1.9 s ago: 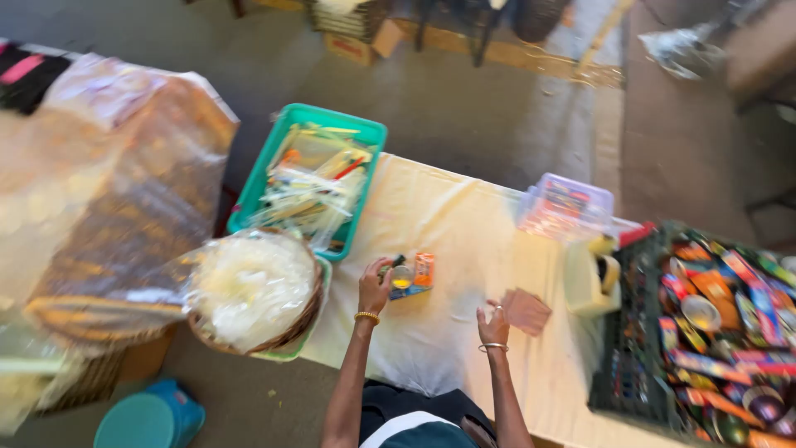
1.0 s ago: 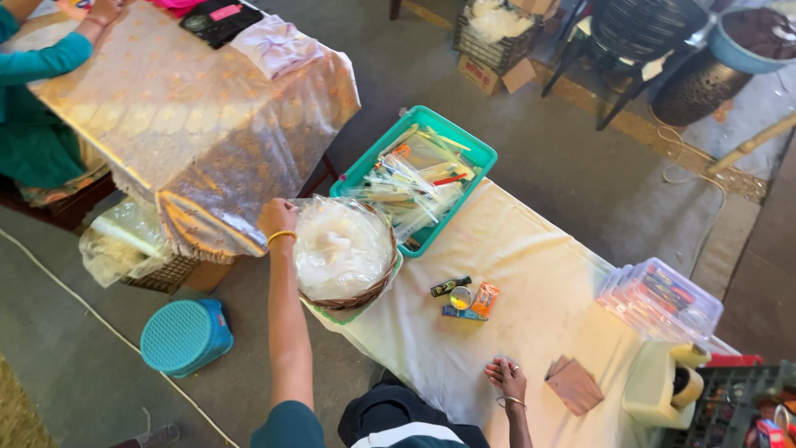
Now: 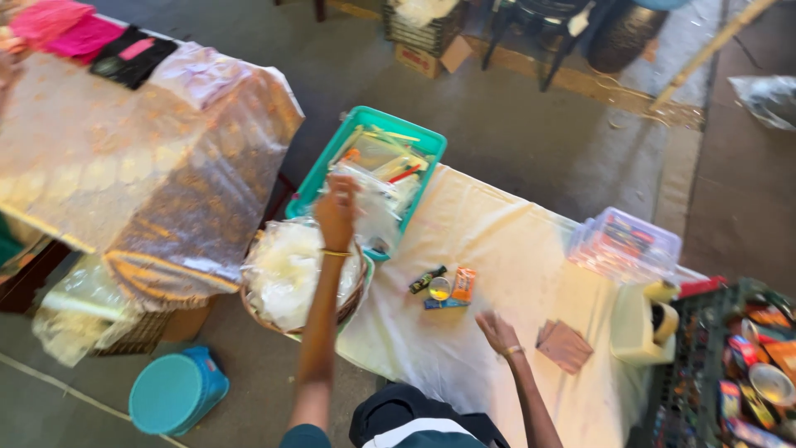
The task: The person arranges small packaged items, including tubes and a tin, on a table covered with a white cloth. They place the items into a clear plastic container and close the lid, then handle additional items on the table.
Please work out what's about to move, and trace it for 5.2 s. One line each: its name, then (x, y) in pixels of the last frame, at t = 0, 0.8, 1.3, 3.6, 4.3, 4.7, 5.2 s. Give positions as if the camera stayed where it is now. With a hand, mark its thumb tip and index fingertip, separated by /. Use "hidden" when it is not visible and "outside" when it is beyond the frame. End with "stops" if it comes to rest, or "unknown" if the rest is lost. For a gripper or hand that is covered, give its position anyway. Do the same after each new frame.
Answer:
clear plastic bag: (371, 214) (520, 290) (495, 328) (480, 338) (502, 333) (493, 295) (486, 322)
left hand: (354, 186)/(358, 189) (483, 279)/(481, 275) (482, 294)/(484, 293) outside (495, 307)/(492, 301) (467, 274)/(465, 273) (490, 292)/(488, 282)
right hand: (476, 317)/(483, 318) (533, 306)/(562, 305) (532, 312)/(530, 309) (512, 318)/(507, 319) (538, 316)/(532, 316) (508, 324)/(506, 323) (515, 319)/(514, 314)

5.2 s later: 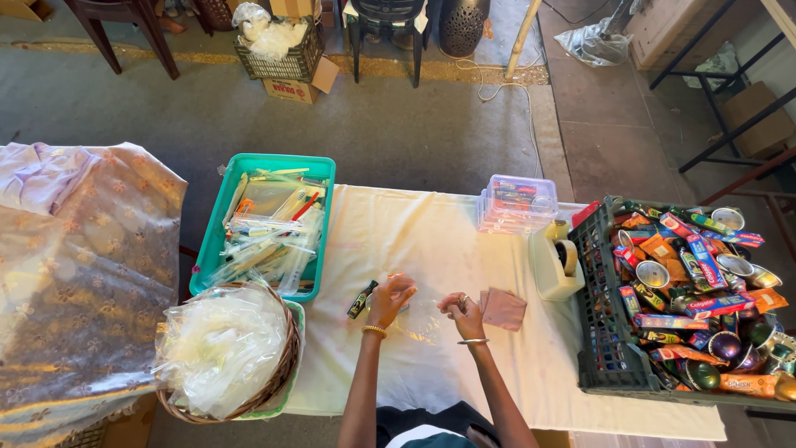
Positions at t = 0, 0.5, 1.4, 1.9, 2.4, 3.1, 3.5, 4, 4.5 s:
clear plastic bag: (423, 317) (421, 303) (430, 275) (422, 283) (431, 299) (431, 296) (425, 295) (424, 289) (421, 298)
left hand: (415, 289)/(410, 280) (396, 279)/(395, 278) (403, 282)/(398, 285) (400, 282)/(403, 280) (411, 292)/(413, 292) (406, 290)/(409, 287) (397, 278)/(400, 276) (394, 278)/(382, 264) (416, 282)/(419, 269)
right hand: (449, 303)/(446, 299) (465, 291)/(462, 289) (463, 294)/(456, 295) (456, 295)/(468, 285) (457, 298)/(464, 296) (468, 296)/(467, 296) (457, 296)/(448, 290) (467, 298)/(445, 293) (448, 302)/(431, 289)

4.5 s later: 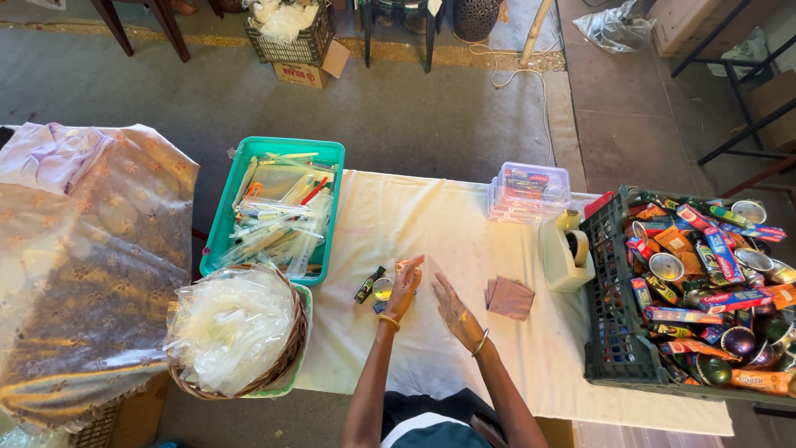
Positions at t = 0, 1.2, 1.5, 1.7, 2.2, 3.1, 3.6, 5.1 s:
clear plastic bag: (427, 286) (432, 300) (392, 281) (352, 281) (334, 294) (399, 279) (403, 274) (425, 294)
red and blue toothpaste box: (379, 306) (379, 306) (379, 306) (379, 306) (369, 289) (439, 271) (416, 257) (420, 268)
left hand: (422, 270)/(425, 257) (418, 283)/(447, 273) (378, 271)/(391, 257) (332, 277)/(332, 262) (313, 288)/(317, 274) (372, 266)/(396, 257) (389, 271)/(410, 256) (411, 275)/(415, 279)
right hand: (453, 290)/(436, 277) (427, 310)/(426, 283) (416, 321)/(408, 305) (416, 331)/(412, 326) (390, 300)/(380, 287) (435, 296)/(436, 284) (435, 287)/(452, 276) (437, 292)/(457, 283)

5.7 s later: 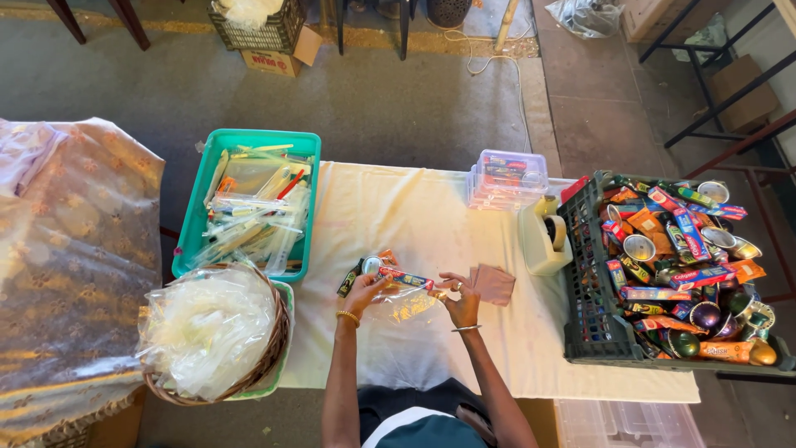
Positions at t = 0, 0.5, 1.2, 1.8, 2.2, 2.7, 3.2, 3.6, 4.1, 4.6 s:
clear plastic bag: (403, 299) (330, 268) (357, 275) (382, 276) (396, 277) (402, 280) (403, 280) (398, 282) (398, 290) (349, 266)
red and blue toothpaste box: (405, 279) (311, 256) (335, 271) (367, 258) (385, 258) (395, 263) (396, 262) (392, 262) (392, 271) (330, 255)
small dark green bottle: (350, 279) (363, 283) (373, 287) (408, 316) (465, 245) (419, 273) (405, 272) (392, 273) (390, 282) (335, 260)
left hand: (387, 275)/(393, 277) (305, 279)/(314, 266) (324, 288)/(338, 277) (353, 270)/(359, 266) (366, 268)/(374, 264) (379, 269)/(385, 259) (391, 276)/(384, 257) (391, 282)/(382, 257) (391, 288)/(388, 275) (341, 275)/(338, 263)
right hand: (428, 292)/(436, 282) (376, 301)/(372, 280) (373, 317)/(374, 296) (410, 325)/(422, 314) (470, 246)/(476, 243) (444, 264)/(437, 264) (437, 268)/(439, 270) (428, 274)/(427, 273) (424, 277)/(424, 271) (394, 278)/(402, 261)

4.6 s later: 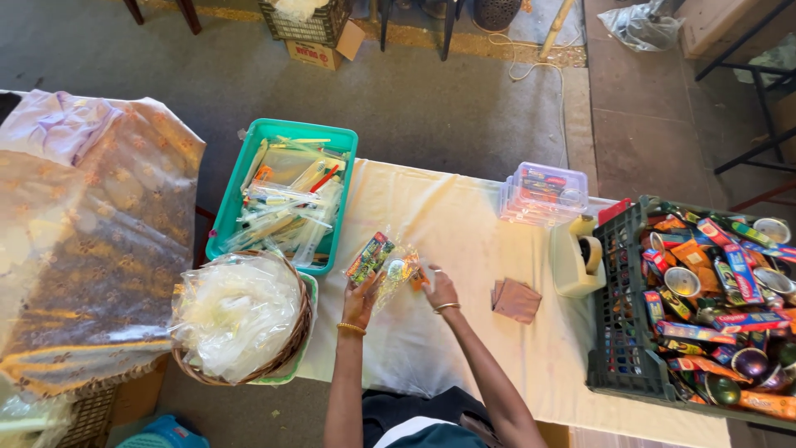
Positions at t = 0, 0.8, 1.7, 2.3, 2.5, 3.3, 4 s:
clear plastic bag: (381, 266) (429, 282) (437, 288) (439, 291) (440, 291) (448, 295) (460, 301)
red and blue toothpaste box: (364, 254) (418, 264) (434, 270) (441, 275) (442, 275) (441, 276) (471, 303)
small dark green bottle: (372, 261) (420, 277) (435, 283) (439, 287) (440, 287) (438, 287) (462, 297)
orange soap packet: (419, 274) (505, 276) (464, 300) (448, 309) (449, 310) (445, 308) (464, 311)
left hand: (372, 275)/(370, 262) (418, 291)/(410, 273) (430, 293)/(427, 275) (434, 297)/(430, 276) (433, 296)/(430, 275) (431, 295)/(433, 287) (421, 286)/(430, 277)
right hand: (422, 282)/(432, 266) (494, 280)/(508, 275) (472, 284)/(473, 282) (460, 304)/(467, 301) (461, 303)/(465, 300) (481, 290)/(498, 270) (458, 311)/(462, 297)

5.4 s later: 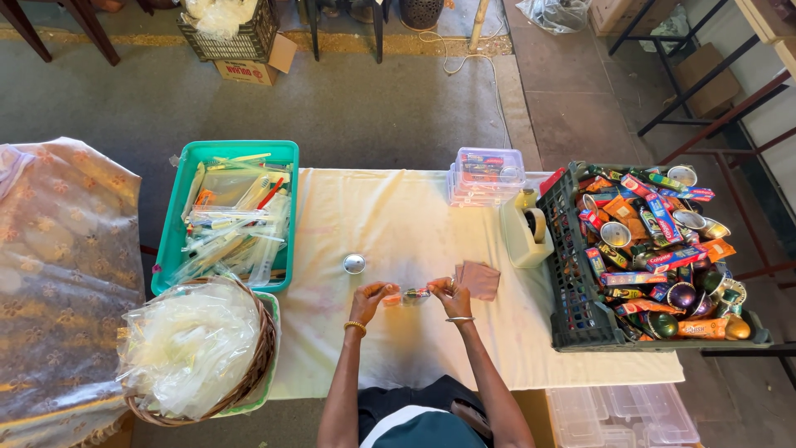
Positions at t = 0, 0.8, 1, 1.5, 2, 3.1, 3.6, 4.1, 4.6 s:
left hand: (390, 285)/(395, 286) (393, 293)/(396, 287) (390, 291)/(394, 285) (390, 286)/(392, 282) (383, 288)/(390, 283) (390, 290)/(390, 281) (388, 290)/(387, 286) (392, 300)/(390, 301) (384, 311)/(385, 311)
right hand: (429, 286)/(429, 283) (422, 300)/(425, 283) (427, 294)/(427, 279) (433, 285)/(432, 282) (433, 289)/(429, 284) (437, 289)/(433, 287) (430, 293)/(433, 289) (432, 302)/(435, 301) (426, 313)/(420, 303)

